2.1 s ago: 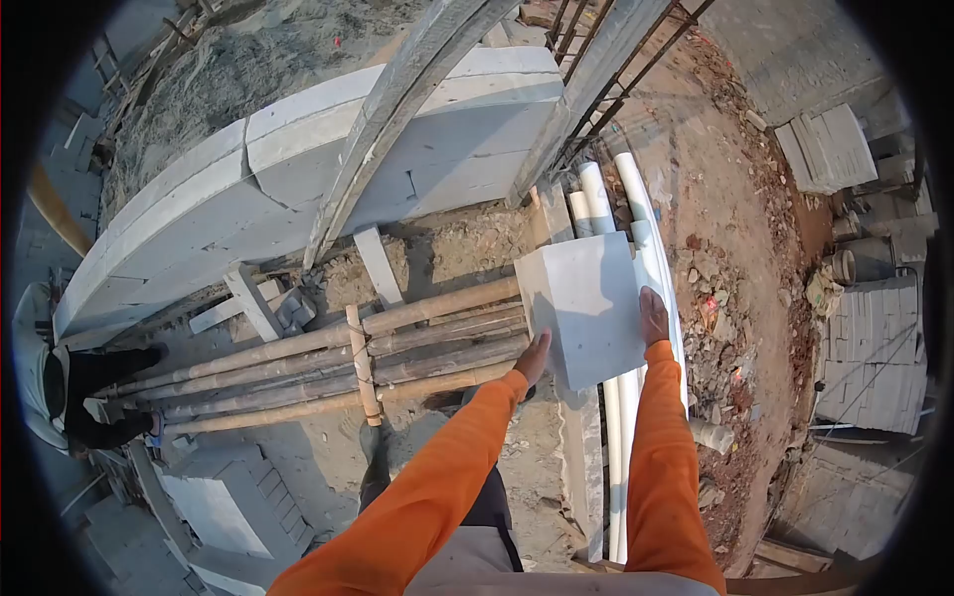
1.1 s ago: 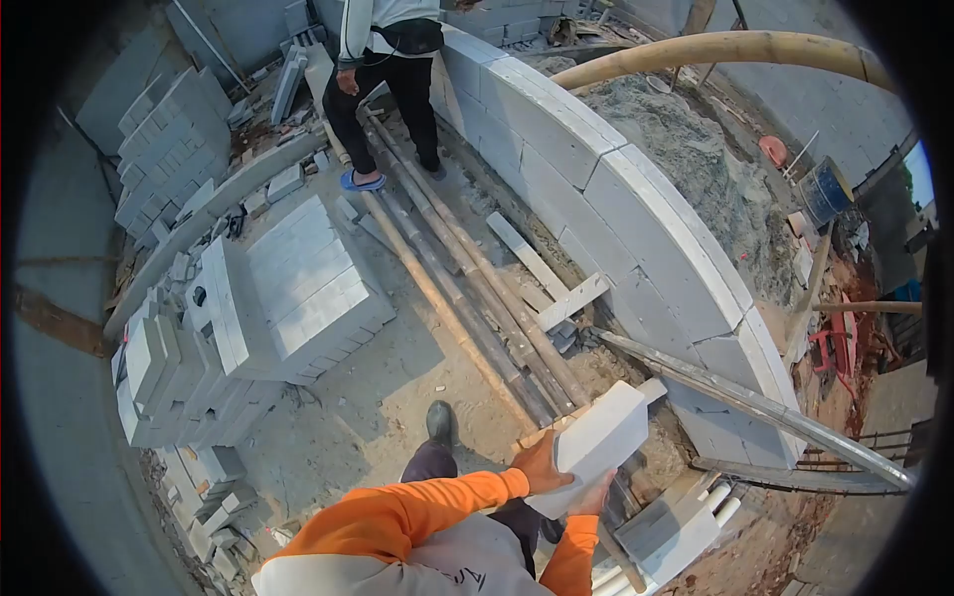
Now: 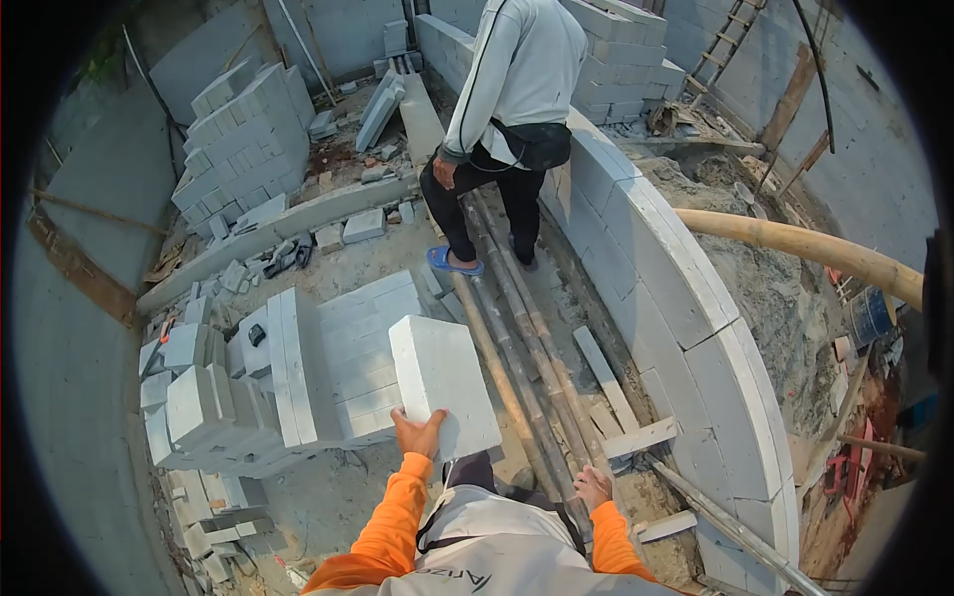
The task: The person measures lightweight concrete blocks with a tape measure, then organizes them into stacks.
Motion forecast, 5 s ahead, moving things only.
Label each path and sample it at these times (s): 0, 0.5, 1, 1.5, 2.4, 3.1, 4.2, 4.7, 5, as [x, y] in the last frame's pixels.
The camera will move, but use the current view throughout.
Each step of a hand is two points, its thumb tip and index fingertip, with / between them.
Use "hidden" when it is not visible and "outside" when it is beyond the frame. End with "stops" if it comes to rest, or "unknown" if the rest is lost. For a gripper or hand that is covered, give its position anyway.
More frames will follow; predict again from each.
short white concrete block: [443, 384] [369, 274] [385, 273] [399, 285] hidden hidden hidden hidden hidden
short white concrete block: outside outside outside outside outside outside outside [496, 429] [416, 355]
left hand: [441, 411]/[406, 407] [384, 301]/[359, 299] [398, 296]/[375, 294] [422, 325]/[392, 319] [674, 475]/[676, 449] [622, 477]/[618, 450] [378, 540]/[370, 542] [436, 406]/[440, 424] [392, 351]/[399, 358]
right hand: [587, 468]/[585, 468] [577, 508]/[579, 509] [537, 562]/[541, 569] [473, 586]/[470, 594] outside outside outside [518, 448]/[511, 443] [443, 362]/[442, 365]

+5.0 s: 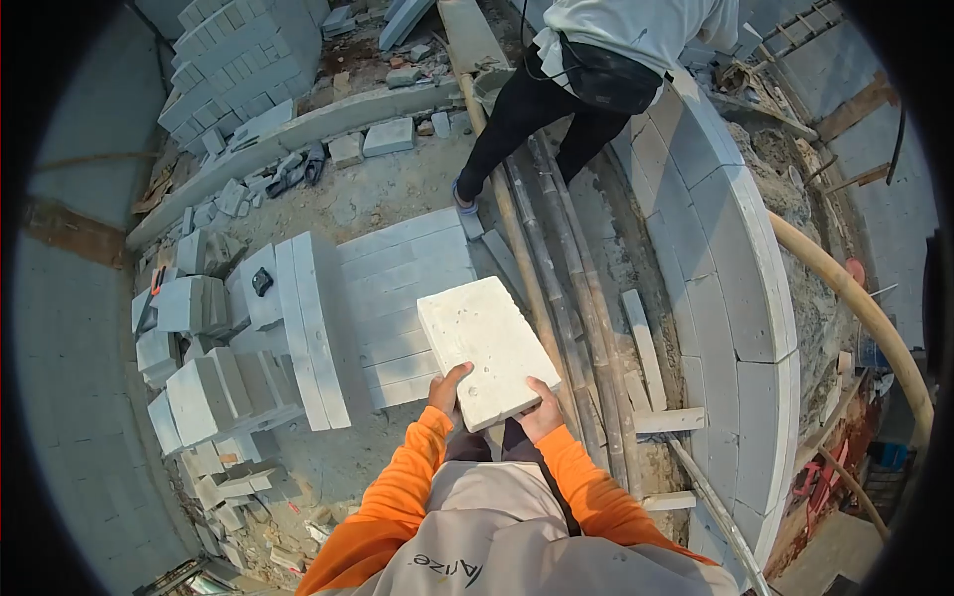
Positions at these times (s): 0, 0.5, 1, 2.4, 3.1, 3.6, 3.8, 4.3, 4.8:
short white concrete block: [486, 350] [424, 215] [428, 220] [436, 238] stops
left hand: [469, 364]/[469, 361] [445, 245]/[412, 240] [448, 243]/[419, 240] [408, 502]/[405, 505] [460, 548]/[457, 550] [442, 581]/[446, 585] [433, 595]/outside [344, 588]/[352, 591] [320, 581]/[331, 589]
right hand: [533, 381]/[524, 374] [615, 368]/[612, 375] [620, 456]/[617, 465] [576, 420]/[575, 409] [591, 455]/[587, 451] [552, 458]/[549, 454] [525, 467]/[525, 465] [418, 505]/[423, 496] [299, 488]/[304, 481]

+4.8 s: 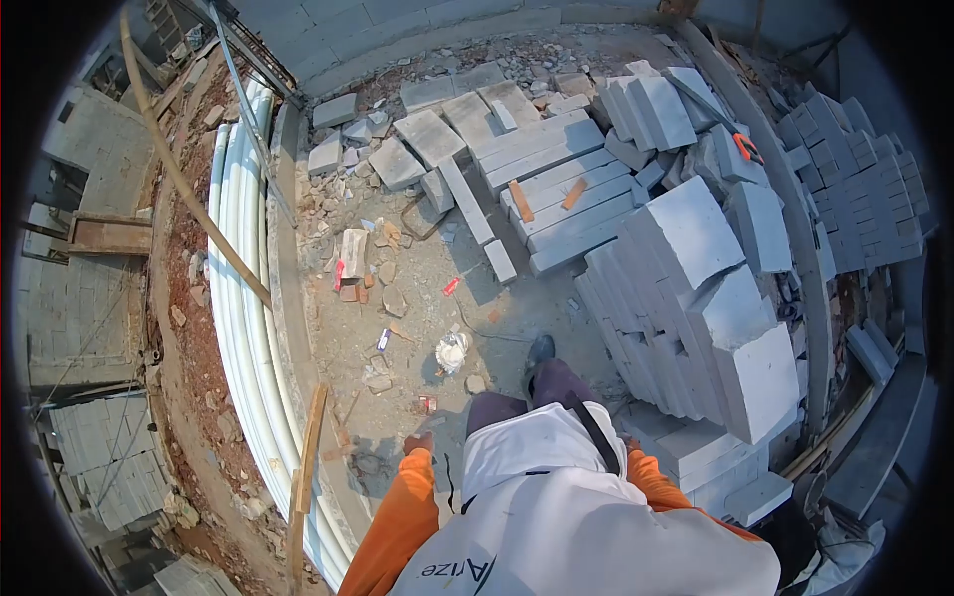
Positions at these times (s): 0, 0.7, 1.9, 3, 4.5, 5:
small brown wood pieces: [547, 197] [547, 197] [524, 198] [558, 199] [502, 90] [502, 90]
left hand: [432, 431]/[415, 439] [417, 231]/[408, 234] [401, 229]/[395, 226] [385, 274]/[375, 274] [443, 230]/[436, 220] [443, 233]/[439, 222]
right hand: [610, 439]/[612, 436] [579, 324]/[584, 330] [530, 196]/[542, 188] [554, 190]/[562, 188] [527, 260]/[545, 277] [531, 255]/[549, 274]

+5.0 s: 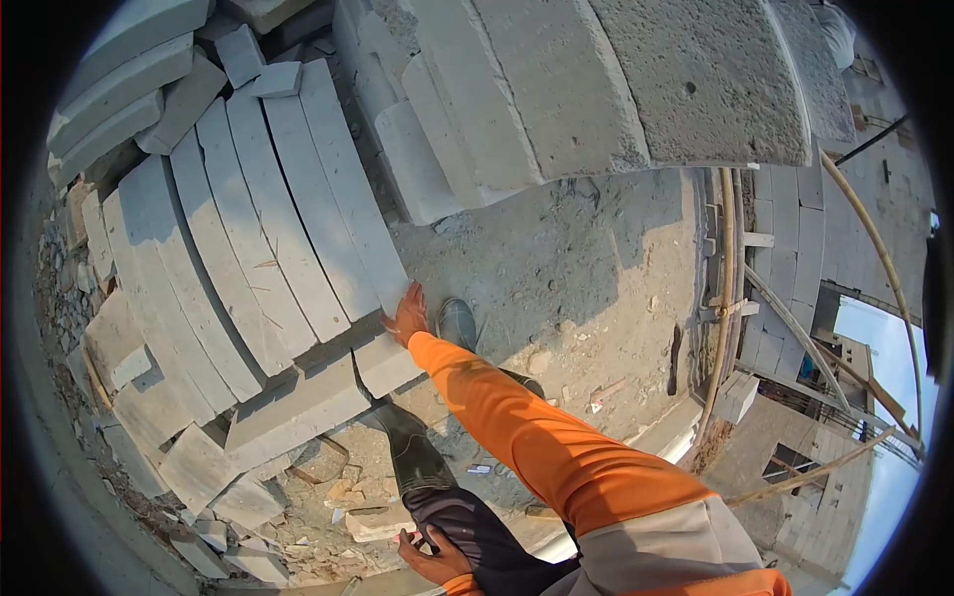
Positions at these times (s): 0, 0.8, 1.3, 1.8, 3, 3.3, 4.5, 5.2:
long white concrete block: [355, 186] [394, 251] [469, 304] [514, 375] [832, 312] [853, 266] [793, 109] [740, 76]
left hand: [430, 530]/[404, 533] [458, 527]/[421, 524] [515, 410]/[449, 417] [535, 468]/[449, 486] [885, 343]/[884, 309] [888, 265]/[876, 236] [816, 179]/[798, 176] [745, 159]/[740, 150]
right hand: [381, 316]/[415, 281] [434, 392]/[474, 344] [459, 442]/[501, 369] [555, 388]/[511, 406] [803, 337]/[789, 318] [829, 291]/[817, 274] [796, 110]/[784, 110] [751, 83]/[753, 77]

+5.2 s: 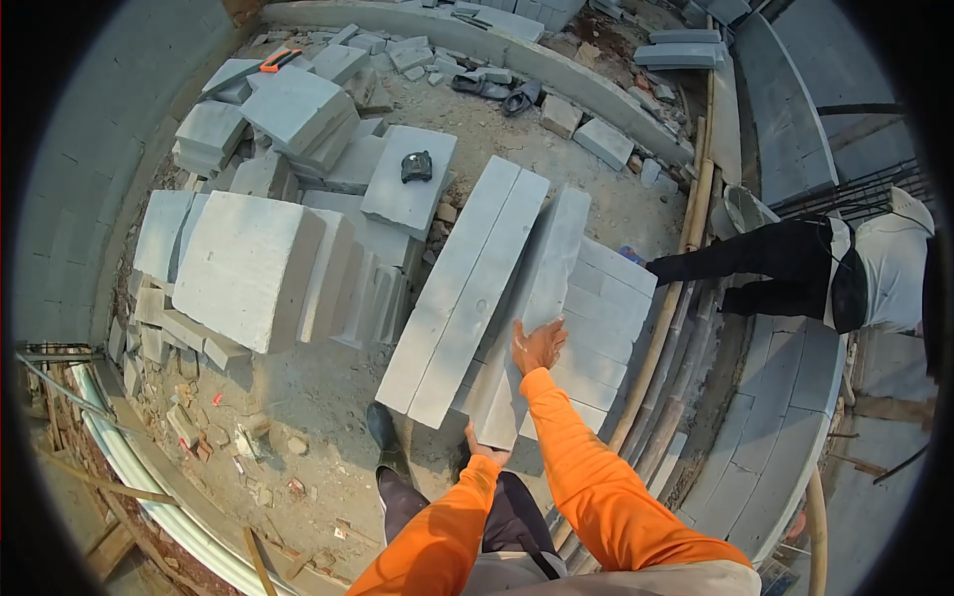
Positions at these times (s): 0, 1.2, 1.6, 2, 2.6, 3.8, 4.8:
long white concrete block: [231, 270] [231, 270] [231, 270] [231, 270] [231, 270] [219, 278] [143, 458]
left hand: [470, 419]/[488, 409] [345, 471]/[357, 468] [249, 495]/[261, 493] [205, 458]/[217, 458] [197, 331]/[211, 333] [215, 334]/[225, 330] [125, 497]/[134, 484]
right hand: [517, 322]/[564, 319] [490, 405]/[512, 404] [408, 469]/[423, 470] [257, 366]/[268, 363] [228, 253]/[242, 252] [213, 260]/[224, 263] [169, 440]/[201, 451]

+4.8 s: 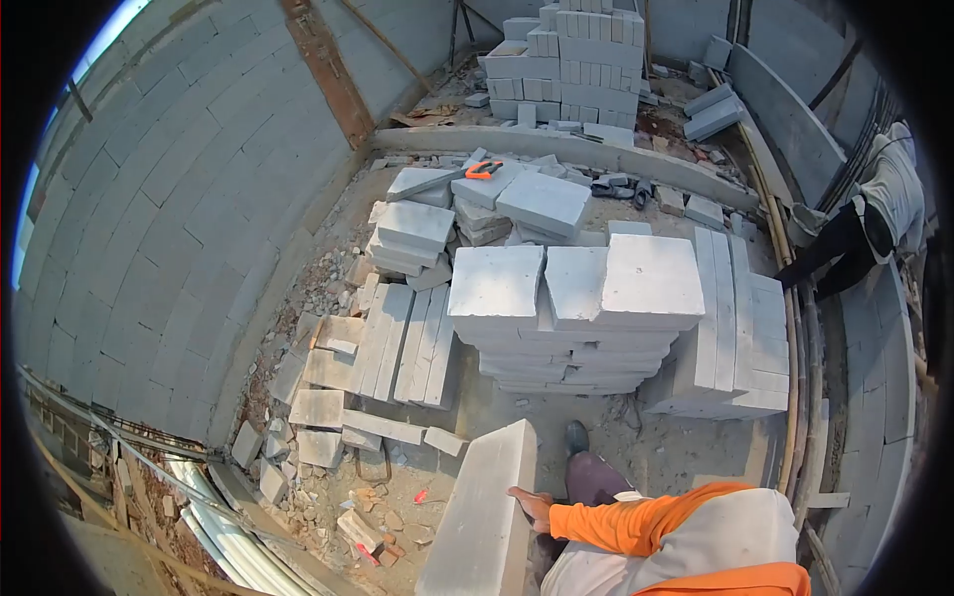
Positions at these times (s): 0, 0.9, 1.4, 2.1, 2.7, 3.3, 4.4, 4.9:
long white concrete block: [484, 514] [810, 412] [804, 337] [759, 312] [756, 317] [756, 317] hidden hidden
left hand: [470, 568]/[471, 551] [785, 474]/[775, 467] [777, 410]/[785, 403] [749, 394]/[754, 379] [721, 444]/[725, 435] outside/[621, 593] [417, 418]/[430, 422] [428, 405]/[436, 399]
right hand: [508, 490]/[532, 499] [810, 411]/[808, 420] [809, 331]/[819, 336] [760, 304]/[768, 303] [766, 365]/[762, 366] [731, 439]/[730, 438] [435, 346]/[453, 348] [430, 341]/[451, 347]

